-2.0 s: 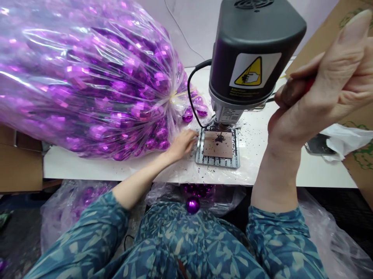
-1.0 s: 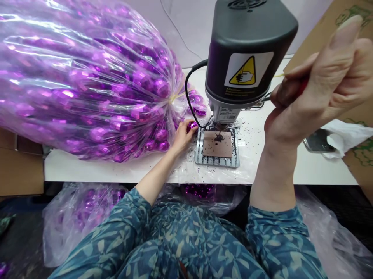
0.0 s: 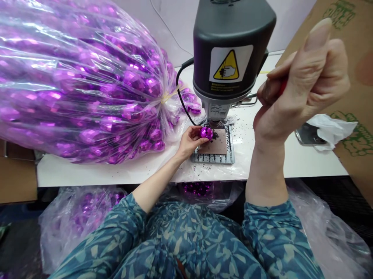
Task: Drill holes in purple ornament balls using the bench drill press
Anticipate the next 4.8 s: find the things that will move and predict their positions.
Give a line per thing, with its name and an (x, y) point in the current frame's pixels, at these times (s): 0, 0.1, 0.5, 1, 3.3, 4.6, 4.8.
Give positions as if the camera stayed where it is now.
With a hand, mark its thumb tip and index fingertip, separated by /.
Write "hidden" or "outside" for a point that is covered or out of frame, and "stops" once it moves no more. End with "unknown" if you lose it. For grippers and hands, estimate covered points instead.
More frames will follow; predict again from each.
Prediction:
drill press lever with red handle: (274, 90) (274, 90) (274, 92) (271, 117) (273, 96) (273, 102) (269, 100)
purple ornament ball: (206, 133) (208, 134) (213, 139) (214, 137) hidden hidden hidden
purple ornament ball: (196, 109) (196, 109) (196, 109) (196, 109) hidden (207, 135) (203, 133)
left hand: (209, 139)/(201, 129) (212, 141)/(204, 129) (217, 146)/(212, 132) (219, 144)/(212, 132) unknown
right hand: (323, 34)/(266, 80) (325, 32)/(267, 79) (325, 32)/(270, 84) (309, 83)/(259, 114) (320, 47)/(265, 91) (325, 54)/(266, 96) (319, 50)/(264, 95)

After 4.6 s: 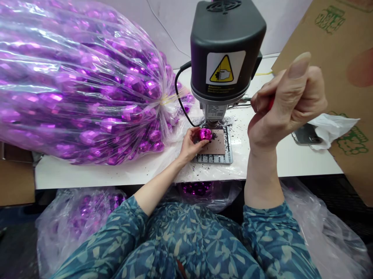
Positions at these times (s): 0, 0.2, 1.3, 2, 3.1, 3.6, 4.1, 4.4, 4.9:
drill press lever with red handle: (266, 103) (263, 101) (262, 91) (260, 125) (266, 86) (266, 88) (266, 90) stops
purple ornament ball: (205, 135) (202, 134) (211, 138) (210, 136) (201, 181) hidden hidden hidden hidden
purple ornament ball: hidden hidden hidden hidden hidden hidden (186, 113) (183, 136) (200, 137)
left hand: (209, 139)/(199, 129) (204, 137)/(196, 129) (216, 145)/(209, 132) (216, 143)/(209, 133) (212, 187)/(212, 178) unknown
right hand: (309, 59)/(260, 97) (304, 55)/(258, 96) (308, 26)/(262, 74) (292, 106)/(259, 122) (317, 12)/(266, 75) (313, 26)/(265, 80) (316, 28)/(265, 82) (314, 34)/(262, 82) (309, 40)/(265, 85)

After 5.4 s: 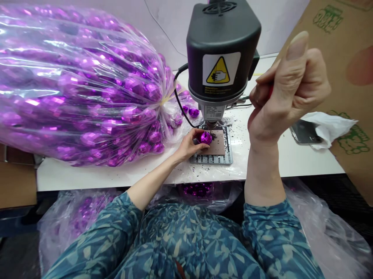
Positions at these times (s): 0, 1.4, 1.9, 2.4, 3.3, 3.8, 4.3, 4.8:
drill press lever with red handle: (263, 94) (257, 127) (249, 130) (263, 83) (264, 89) (264, 90) (263, 93) (263, 94)
purple ornament ball: (206, 138) (211, 139) (212, 139) (208, 163) hidden hidden hidden hidden
purple ornament ball: (194, 112) (194, 112) (194, 112) (194, 112) (191, 115) (200, 135) (208, 134) (210, 139)
left hand: (210, 146)/(204, 132) (216, 146)/(210, 132) (216, 146)/(209, 133) (211, 172)/(212, 159) (198, 117)/(197, 113) (200, 135)/(197, 130) (209, 140)/(203, 130) (213, 148)/(209, 134)
right hand: (306, 43)/(260, 85) (287, 112)/(253, 126) (267, 135)/(247, 134) (300, 17)/(261, 72) (306, 30)/(255, 81) (303, 36)/(256, 82) (306, 40)/(259, 84) (300, 45)/(256, 86)

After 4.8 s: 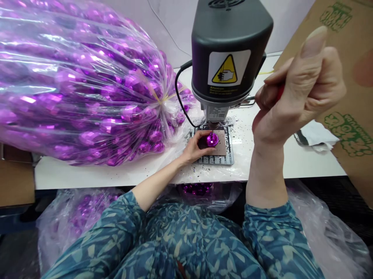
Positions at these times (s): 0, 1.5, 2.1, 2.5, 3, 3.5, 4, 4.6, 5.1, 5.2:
drill press lever with red handle: (271, 95) (271, 93) (271, 83) (272, 84) (272, 87) (271, 89) (271, 91) (269, 103) (264, 125) (261, 129)
purple ornament ball: hidden hidden hidden hidden (184, 136) (203, 138) (209, 136) (212, 139) stops
left hand: (215, 149)/(210, 134) (216, 144)/(209, 133) (186, 133)/(192, 127) unknown
right hand: (318, 43)/(263, 86) (319, 36)/(267, 85) (325, 10)/(270, 69) (319, 17)/(268, 70) (322, 22)/(268, 73) (318, 29)/(266, 76) (322, 26)/(271, 79) (314, 60)/(260, 98) (295, 109)/(262, 124) (291, 113)/(266, 127)

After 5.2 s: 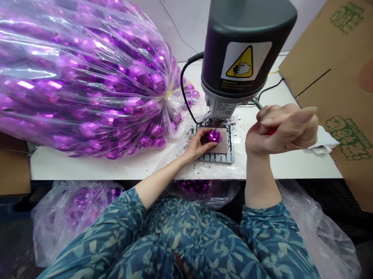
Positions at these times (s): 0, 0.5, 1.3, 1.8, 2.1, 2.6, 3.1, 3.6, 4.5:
drill press lever with red handle: (270, 128) (261, 131) (285, 94) (284, 95) (284, 96) (282, 99) (282, 101) (283, 101) (272, 124)
purple ornament ball: hidden hidden hidden hidden (187, 138) (192, 146) (204, 133) (212, 132) (214, 137)
left hand: (218, 143)/(213, 131) (219, 143)/(213, 131) (193, 130)/(196, 128) (187, 127)/(190, 121) (190, 142)/(193, 135) (195, 153)/(192, 141) (207, 133)/(200, 128) (214, 137)/(208, 128) (216, 144)/(212, 130)
right hand: (305, 113)/(273, 126) (294, 124)/(261, 129) (356, 36)/(281, 87) (351, 41)/(279, 87) (342, 45)/(278, 88) (348, 52)/(280, 92) (346, 55)/(275, 94) (346, 56)/(276, 96) (310, 106)/(266, 123)

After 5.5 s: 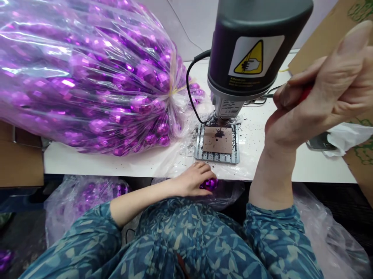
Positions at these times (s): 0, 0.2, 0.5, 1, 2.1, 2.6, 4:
drill press lever with red handle: (293, 95) (292, 96) (291, 97) (292, 100) (284, 115) (273, 131) (296, 86)
purple ornament ball: (210, 183) (203, 194) hidden hidden hidden hidden hidden
purple ornament ball: hidden hidden hidden (197, 130) (218, 136) (219, 137) hidden
left hand: (214, 192)/(215, 178) (201, 156)/(205, 151) (181, 130)/(183, 129) (197, 132)/(196, 122) (220, 144)/(217, 130) (221, 144)/(217, 131) (188, 126)/(191, 125)
right hand: (351, 42)/(292, 86) (357, 38)/(288, 86) (369, 41)/(294, 86) (358, 51)/(288, 92) (341, 75)/(279, 111) (308, 118)/(278, 130) (357, 15)/(302, 72)

